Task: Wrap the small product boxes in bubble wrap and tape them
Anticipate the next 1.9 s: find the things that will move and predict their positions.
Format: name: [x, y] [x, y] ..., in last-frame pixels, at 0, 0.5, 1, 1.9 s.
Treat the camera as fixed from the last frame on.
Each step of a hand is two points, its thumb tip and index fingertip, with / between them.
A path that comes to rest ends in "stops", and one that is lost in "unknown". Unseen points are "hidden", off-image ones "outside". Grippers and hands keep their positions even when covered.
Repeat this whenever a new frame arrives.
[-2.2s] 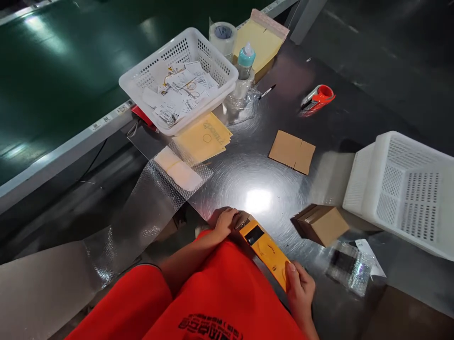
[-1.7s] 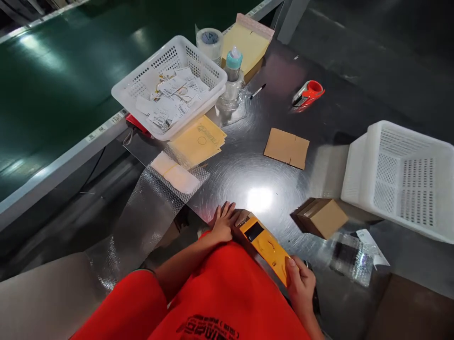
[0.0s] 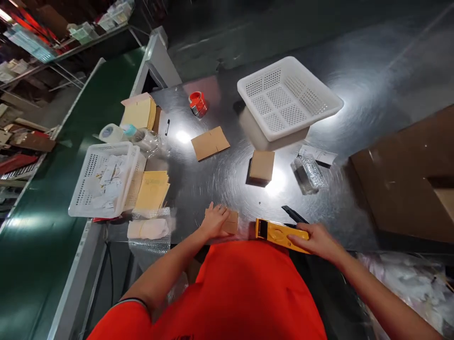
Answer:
yellow tape dispenser: [281, 235] [255, 223] [300, 211] [355, 213]
small brown cardboard box: [226, 223] [219, 222] [236, 228] [232, 167]
left hand: [231, 235]/[232, 212] [232, 234]/[235, 216] [227, 242]/[228, 208] [229, 152]/[226, 157]
right hand: [284, 233]/[296, 240] [255, 217]/[263, 219] [291, 204]/[305, 217] [342, 216]/[352, 215]

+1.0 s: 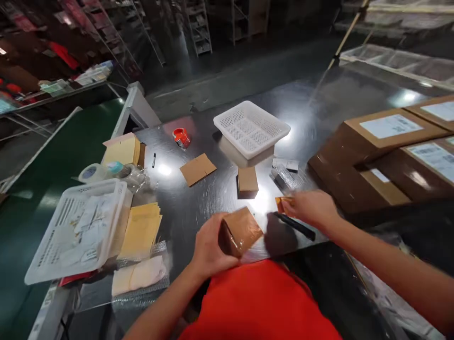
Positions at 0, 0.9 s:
yellow tape dispenser: [287, 205] [326, 202]
small brown cardboard box: [240, 232] [223, 183]
left hand: [236, 249]/[230, 216] [218, 170]/[216, 175]
right hand: [278, 201]/[291, 209] [318, 206]/[325, 204]

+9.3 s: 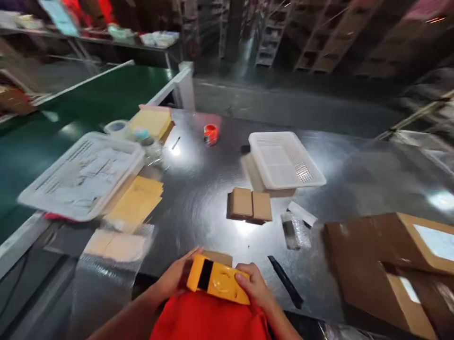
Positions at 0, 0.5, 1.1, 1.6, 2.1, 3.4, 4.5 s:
yellow tape dispenser: [219, 280] [220, 282] [211, 281] [208, 279] [205, 276] [212, 278] [243, 284]
small brown cardboard box: [213, 261] [195, 273] [180, 275] [185, 274] hidden [191, 275] [205, 279]
left hand: [193, 295]/[198, 262] [189, 298]/[199, 276] [181, 268]/[180, 278] [172, 266]/[176, 270] unknown
right hand: [227, 280]/[231, 293] [230, 275]/[238, 290] [220, 274]/[234, 287] [215, 269]/[231, 284] [209, 268]/[227, 281] [216, 276]/[233, 286] [250, 282]/[261, 290]

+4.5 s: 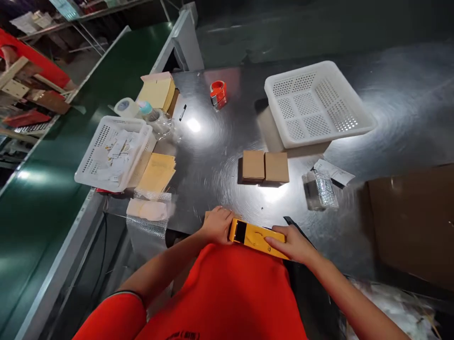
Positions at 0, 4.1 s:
yellow tape dispenser: [258, 238] [352, 234]
bubble-wrapped product box: [320, 190] [235, 216]
left hand: [236, 243]/[236, 217] [216, 216]/[218, 216]
right hand: [266, 238]/[278, 246] [246, 231]/[248, 213]

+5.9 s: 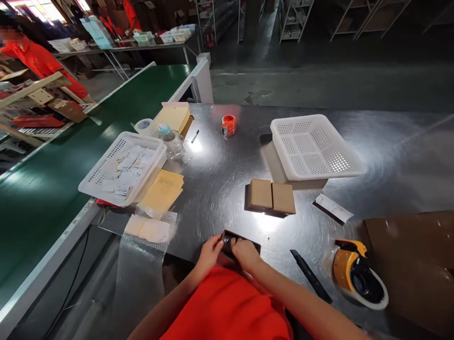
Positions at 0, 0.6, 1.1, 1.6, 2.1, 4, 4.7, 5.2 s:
yellow tape dispenser: [357, 275] [357, 275] [357, 275] [357, 275] [357, 275] [233, 249] stops
small brown cardboard box: [240, 248] [242, 249] [238, 251] [239, 250] [239, 251] [222, 255] [210, 246] [216, 244]
bubble-wrapped product box: [228, 246] [232, 245] [232, 248] [240, 249] [236, 254] hidden hidden hidden
left hand: [223, 242]/[225, 237] [222, 244]/[227, 245] [221, 244]/[224, 248] unknown
right hand: [238, 249]/[232, 246] [245, 250]/[239, 252] [245, 252]/[238, 251] [250, 252]/[250, 239] [247, 252]/[247, 250] [248, 250]/[250, 262] [247, 249]/[253, 263] [247, 249]/[261, 264]

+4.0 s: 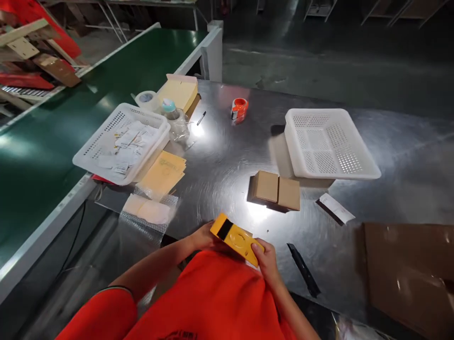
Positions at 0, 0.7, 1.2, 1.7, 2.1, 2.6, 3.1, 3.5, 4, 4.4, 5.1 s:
yellow tape dispenser: [237, 240] [232, 240] [234, 240] [234, 241] [232, 241] [231, 241] [240, 244] [273, 261] [281, 264] [286, 263] [283, 256]
small brown cardboard box: [221, 243] [212, 234] [217, 232] [222, 233] [224, 231] [221, 232] [224, 237] [230, 239] [233, 241] [230, 236] [233, 233]
left hand: [227, 248]/[230, 234] [217, 220]/[216, 228] [207, 222]/[208, 227] [216, 223]/[219, 228] [216, 230]/[217, 224] [221, 247]/[220, 216] [222, 245]/[230, 221] [222, 247]/[229, 221] [237, 256]/[242, 234] [236, 255]/[240, 233] [246, 251]/[253, 230]
right hand: [252, 243]/[251, 253] [250, 242]/[254, 255] [251, 241]/[262, 256] [250, 240]/[258, 253] [248, 238]/[258, 250] [247, 238]/[256, 249] [255, 244]/[266, 260] [283, 259]/[292, 274] [282, 258]/[290, 272] [283, 260]/[287, 270] [276, 238]/[286, 246]

